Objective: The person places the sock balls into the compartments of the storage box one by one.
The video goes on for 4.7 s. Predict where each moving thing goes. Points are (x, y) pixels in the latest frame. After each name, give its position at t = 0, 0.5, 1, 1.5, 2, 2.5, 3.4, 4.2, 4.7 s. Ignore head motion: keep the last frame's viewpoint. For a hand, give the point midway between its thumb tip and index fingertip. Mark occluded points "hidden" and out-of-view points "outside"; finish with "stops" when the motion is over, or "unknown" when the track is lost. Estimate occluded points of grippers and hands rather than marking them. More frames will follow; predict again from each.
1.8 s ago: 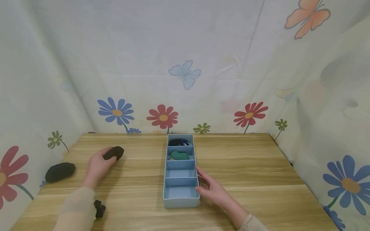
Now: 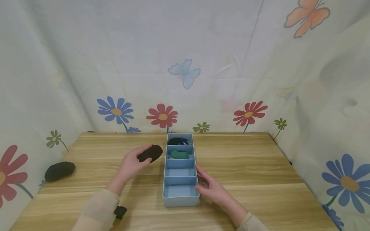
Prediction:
dark brown sock ball: (150, 154) (162, 155) (172, 161) (179, 166) (181, 167) (182, 168) (179, 170) stops
left hand: (149, 151) (161, 153) (172, 158) (178, 163) (180, 165) (182, 166) (177, 162) (154, 153) (134, 147)

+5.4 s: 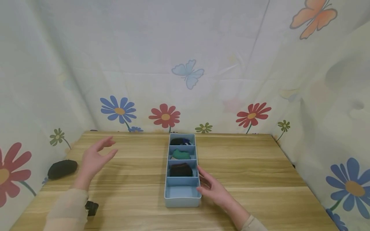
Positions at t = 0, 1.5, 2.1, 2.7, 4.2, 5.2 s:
greenish-black sock ball: (62, 169) (62, 169) (62, 169) (62, 169) (67, 169) (79, 170)
left hand: (114, 142) (76, 148) (65, 154) (65, 159) (68, 166) (78, 166)

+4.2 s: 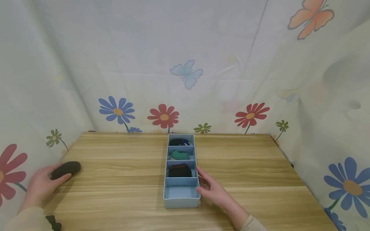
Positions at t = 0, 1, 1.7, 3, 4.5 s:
greenish-black sock ball: (65, 170) (77, 171) (99, 164) (129, 161) (166, 170)
left hand: (66, 167) (77, 167) (99, 161) (128, 158) (163, 167)

